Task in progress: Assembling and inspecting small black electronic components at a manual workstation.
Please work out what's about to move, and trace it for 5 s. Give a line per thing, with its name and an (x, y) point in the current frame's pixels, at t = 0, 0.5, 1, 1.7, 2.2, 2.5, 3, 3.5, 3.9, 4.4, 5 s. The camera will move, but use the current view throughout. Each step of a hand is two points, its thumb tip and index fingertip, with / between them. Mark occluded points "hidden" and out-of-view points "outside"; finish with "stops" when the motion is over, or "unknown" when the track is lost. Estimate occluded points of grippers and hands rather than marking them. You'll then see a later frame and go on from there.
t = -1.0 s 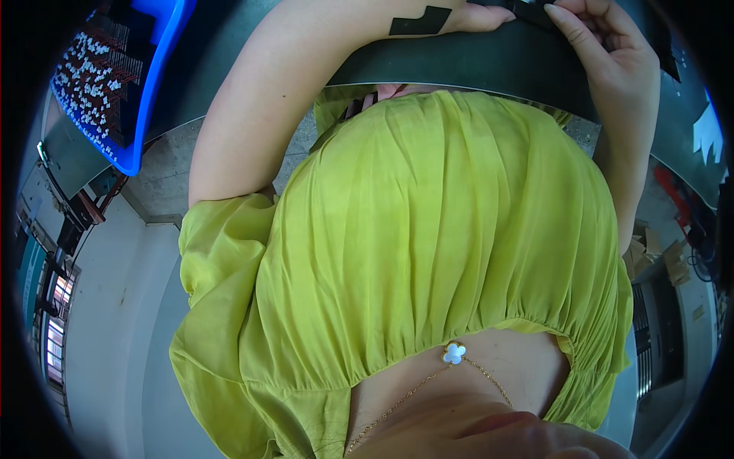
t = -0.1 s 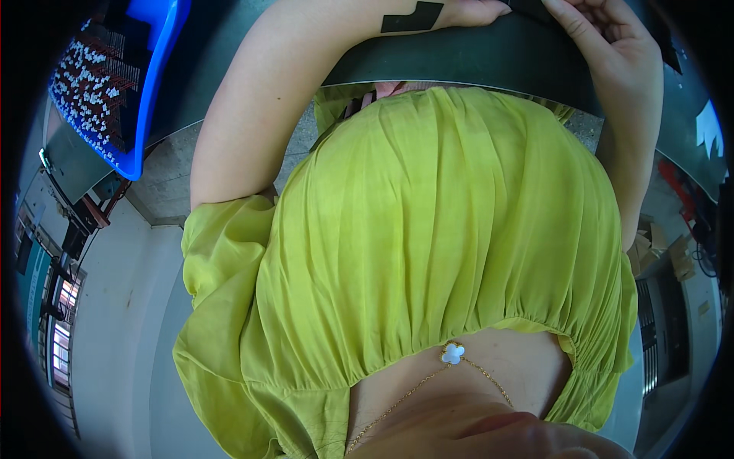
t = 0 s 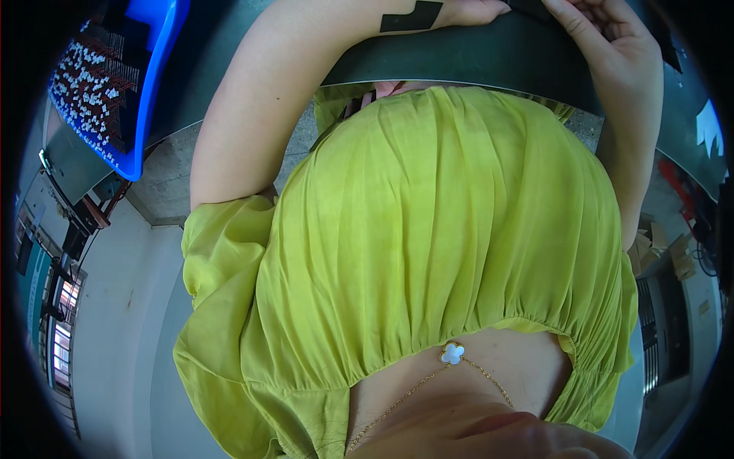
small black wired component: (529, 7) (533, 15) (531, 13) outside outside (540, 14) (663, 54) hidden hidden hidden hidden
left hand: outside outside outside (498, 5)/outside (472, 3)/outside (458, 7)/outside (464, 5)/outside unknown
right hand: outside/(557, 3) outside/(553, 2) outside/(553, 3) outside (518, 18)/outside (554, 23)/(566, 12) unknown

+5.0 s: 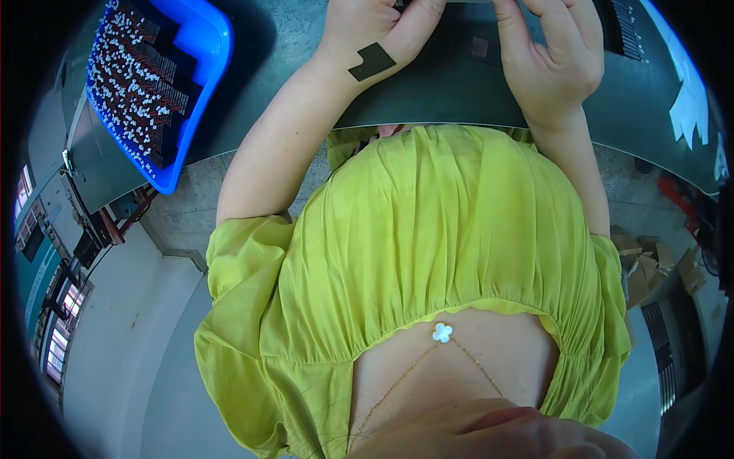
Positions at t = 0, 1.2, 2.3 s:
white backing sheet with black stickers: (464, 1) (445, 12) hidden
black adhesive strip: hidden (480, 15) (498, 44)
left hand: outside outside (457, 63)/(475, 26)
right hand: outside (494, 14)/(507, 12) (530, 56)/(535, 29)

